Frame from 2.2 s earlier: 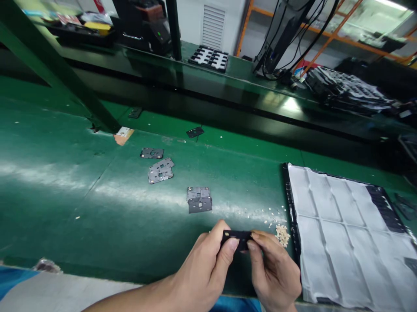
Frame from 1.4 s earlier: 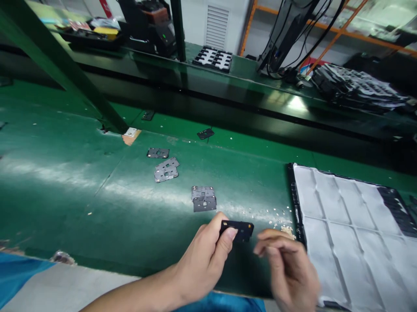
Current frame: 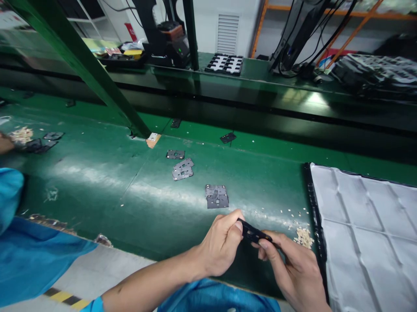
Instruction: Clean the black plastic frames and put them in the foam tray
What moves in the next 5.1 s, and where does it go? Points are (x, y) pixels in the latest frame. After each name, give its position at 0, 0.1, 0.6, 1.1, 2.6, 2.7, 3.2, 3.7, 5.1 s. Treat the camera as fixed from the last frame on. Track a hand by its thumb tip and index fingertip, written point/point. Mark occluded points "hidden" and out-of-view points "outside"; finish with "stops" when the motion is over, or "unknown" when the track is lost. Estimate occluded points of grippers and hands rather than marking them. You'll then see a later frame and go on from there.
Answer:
black plastic frame: (254, 234) (255, 233) (268, 225) (255, 224) (259, 236) (260, 236) (250, 235) (249, 236) (240, 238)
left hand: (241, 219)/(239, 238) (241, 219)/(239, 237) (245, 237)/(250, 234) (251, 223)/(250, 235) (252, 234)/(248, 251) (252, 234)/(247, 251) (240, 223)/(236, 242) (236, 219)/(233, 240) (229, 225)/(227, 247)
right hand: (262, 241)/(256, 242) (263, 241)/(257, 242) (278, 232)/(270, 227) (281, 230)/(286, 237) (272, 231)/(264, 228) (272, 229)/(264, 229) (261, 233)/(254, 228) (257, 237)/(254, 229) (250, 228)/(242, 230)

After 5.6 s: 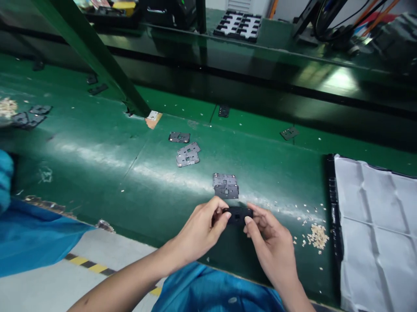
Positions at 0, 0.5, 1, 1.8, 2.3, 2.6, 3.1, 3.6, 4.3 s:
black plastic frame: (237, 215) (227, 196) stops
black plastic frame: (188, 159) (188, 159) (188, 159) (209, 173) (266, 229) (274, 235) (266, 235) (266, 225) (271, 230)
left hand: (228, 213)/(227, 217) (210, 194)/(212, 188) (190, 168)/(188, 157) (197, 174)/(199, 180) (256, 228)/(256, 231) (265, 248)/(272, 219) (263, 238)/(253, 243) (258, 233)/(256, 238) (255, 232)/(253, 245)
right hand: (247, 218)/(246, 206) (245, 206)/(245, 189) (243, 217)/(237, 208) (267, 226)/(266, 213) (278, 235)/(268, 228) (289, 247)/(285, 225) (277, 240)/(274, 224) (274, 227)/(271, 218) (280, 224)/(269, 225)

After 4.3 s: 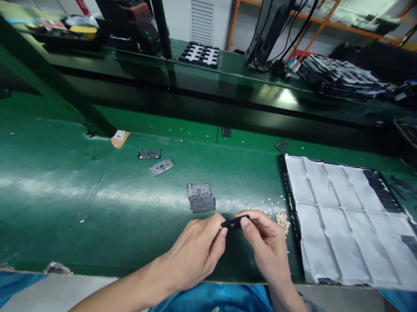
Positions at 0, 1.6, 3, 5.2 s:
right hand: (242, 217)/(234, 221) (245, 227)/(236, 224) (240, 228)/(235, 232) unknown

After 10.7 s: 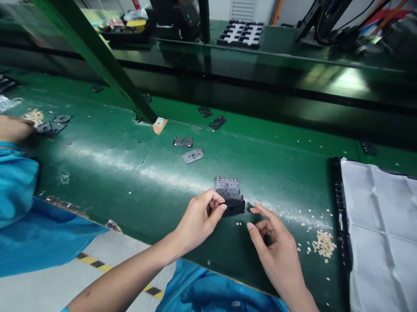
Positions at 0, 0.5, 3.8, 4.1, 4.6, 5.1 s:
black plastic frame: (231, 207) (235, 200) (227, 190) stops
black plastic frame: hidden hidden (263, 230) (260, 230) (259, 236) (249, 225)
black plastic frame: (218, 123) (218, 123) (199, 151) (202, 145) (186, 160) (185, 158)
left hand: (225, 204)/(223, 207) (233, 205)/(237, 185) (209, 142)/(207, 140) (207, 153)/(209, 139) (193, 167)/(205, 154) (246, 225)/(236, 224)
right hand: (251, 222)/(253, 206) (243, 219)/(240, 204) (264, 239)/(263, 219) (266, 236)/(260, 220) (267, 242)/(261, 221) (252, 246)/(261, 226)

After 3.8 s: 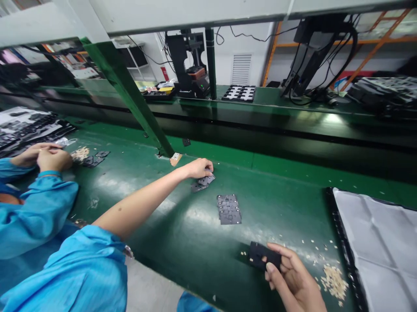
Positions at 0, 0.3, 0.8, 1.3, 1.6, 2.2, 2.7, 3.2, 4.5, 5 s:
black plastic frame: (265, 257) (262, 257) (260, 262) (250, 249) (262, 263) (256, 261) (259, 266) (261, 264) (262, 250) (262, 257)
black plastic frame: (205, 180) (208, 175) (194, 189) stops
left hand: (214, 173)/(213, 171) (213, 183)/(214, 170) (201, 195)/(210, 183) (247, 250)/(239, 250) (265, 267)/(262, 267) (256, 259)/(252, 268) (259, 261)/(253, 275) (260, 260)/(256, 272) (259, 248)/(255, 262) (249, 238)/(249, 261)
right hand: (265, 265)/(264, 247) (266, 262)/(262, 248) (267, 268)/(261, 246) (253, 269)/(259, 249) (266, 269)/(260, 274) (273, 269)/(269, 263) (278, 273)/(271, 267) (280, 276)/(276, 271) (289, 255)/(282, 238) (267, 266)/(265, 280)

